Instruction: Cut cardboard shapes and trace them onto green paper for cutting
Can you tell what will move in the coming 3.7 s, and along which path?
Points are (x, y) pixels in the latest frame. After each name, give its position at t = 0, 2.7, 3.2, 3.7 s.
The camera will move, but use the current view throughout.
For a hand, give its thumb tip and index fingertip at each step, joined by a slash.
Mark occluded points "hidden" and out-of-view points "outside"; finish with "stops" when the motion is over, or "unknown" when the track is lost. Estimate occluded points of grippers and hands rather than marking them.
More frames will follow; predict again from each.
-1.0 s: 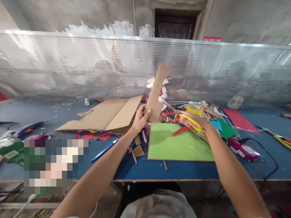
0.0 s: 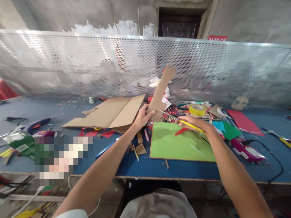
left hand: (156, 111)/(152, 109) (155, 111)/(152, 108) (159, 111)/(155, 112) (156, 107)/(158, 109)

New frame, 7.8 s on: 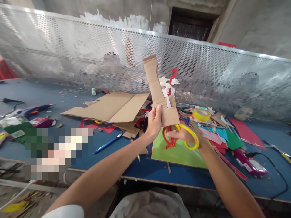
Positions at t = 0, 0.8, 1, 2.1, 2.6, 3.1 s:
L-shaped cardboard piece: (157, 94) (158, 91) (161, 95) (156, 93) (158, 90) (165, 93)
scissors with yellow and red handles: hidden hidden hidden (173, 127) (181, 127) (190, 127)

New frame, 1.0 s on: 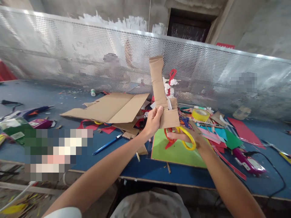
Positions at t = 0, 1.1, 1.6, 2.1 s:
scissors with yellow and red handles: hidden (172, 127) (180, 127) (189, 127)
left hand: (164, 106)/(167, 110) (160, 106)/(164, 109) (158, 103)/(161, 105) (159, 107)/(161, 105)

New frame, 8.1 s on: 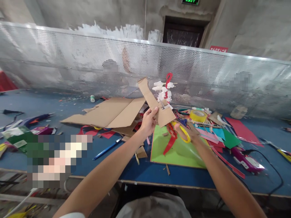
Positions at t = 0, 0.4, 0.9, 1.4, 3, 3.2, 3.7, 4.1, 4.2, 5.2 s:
L-shaped cardboard piece: (153, 103) (151, 102) (151, 102) (151, 102) (157, 104) (157, 103) (158, 103) (158, 103) (158, 103) (166, 108)
scissors with yellow and red handles: (174, 124) (173, 125) (172, 126) (171, 126) (184, 123) (183, 126) (182, 126) (181, 126) (181, 126) (179, 117)
left hand: (159, 108)/(157, 107) (158, 108)/(157, 107) (159, 109)/(158, 108) (160, 110)/(158, 109) (159, 114)/(155, 109) (157, 113)/(155, 108) (158, 114)/(156, 109) (158, 114)/(156, 108) (158, 114)/(156, 108) (166, 119)/(163, 114)
right hand: (172, 127)/(172, 124) (168, 125)/(166, 125) (164, 125)/(167, 131) (163, 125)/(162, 130) (180, 127)/(181, 125) (181, 131)/(179, 129) (179, 129)/(176, 128) (179, 130)/(176, 128) (179, 130)/(175, 127) (170, 120)/(175, 118)

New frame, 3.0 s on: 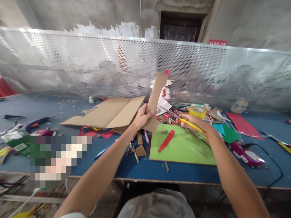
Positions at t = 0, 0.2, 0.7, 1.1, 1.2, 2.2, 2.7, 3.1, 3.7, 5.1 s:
L-shaped cardboard piece: (154, 102) (154, 101) (155, 101) (155, 101) (155, 101) (163, 106) (165, 108) (162, 107) (165, 116) (130, 112)
scissors with yellow and red handles: (182, 121) (181, 123) (180, 123) (179, 123) (179, 123) (176, 115) (176, 115) (177, 115) (191, 109) (167, 122)
left hand: (156, 112)/(153, 107) (155, 112)/(152, 107) (155, 112)/(153, 107) (155, 113)/(154, 106) (155, 112)/(154, 106) (163, 117)/(160, 112) (166, 120)/(162, 114) (162, 115)/(159, 114) (162, 124)/(162, 122) (153, 103)/(154, 108)
right hand: (178, 124)/(179, 122) (179, 128)/(177, 127) (178, 126)/(175, 126) (177, 128)/(174, 126) (177, 127)/(174, 125) (167, 118)/(172, 115) (166, 118)/(172, 115) (168, 117)/(173, 114) (181, 108)/(187, 109) (164, 122)/(162, 130)

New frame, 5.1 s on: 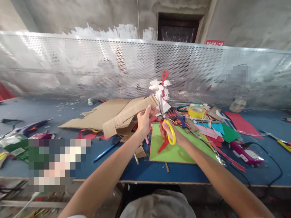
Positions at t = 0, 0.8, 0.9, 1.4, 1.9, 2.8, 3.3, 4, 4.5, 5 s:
L-shaped cardboard piece: (129, 113) (127, 116) (128, 116) (131, 116) (130, 116) (126, 112) (129, 109) (127, 103) (126, 103) (125, 99)
scissors with yellow and red handles: (166, 123) (164, 125) (164, 124) (166, 123) (167, 123) hidden hidden (172, 124) (172, 124) (175, 124)
left hand: (152, 104)/(153, 109) (148, 103)/(152, 106) (150, 104)/(153, 107) (152, 105)/(155, 108) (152, 104)/(155, 109) (152, 104)/(154, 110) (154, 107)/(155, 113) (155, 107)/(156, 111) stops
right hand: (163, 123)/(161, 131) (157, 127)/(157, 122) (158, 125)/(158, 123) (160, 122)/(159, 122) (160, 121)/(159, 122) unknown

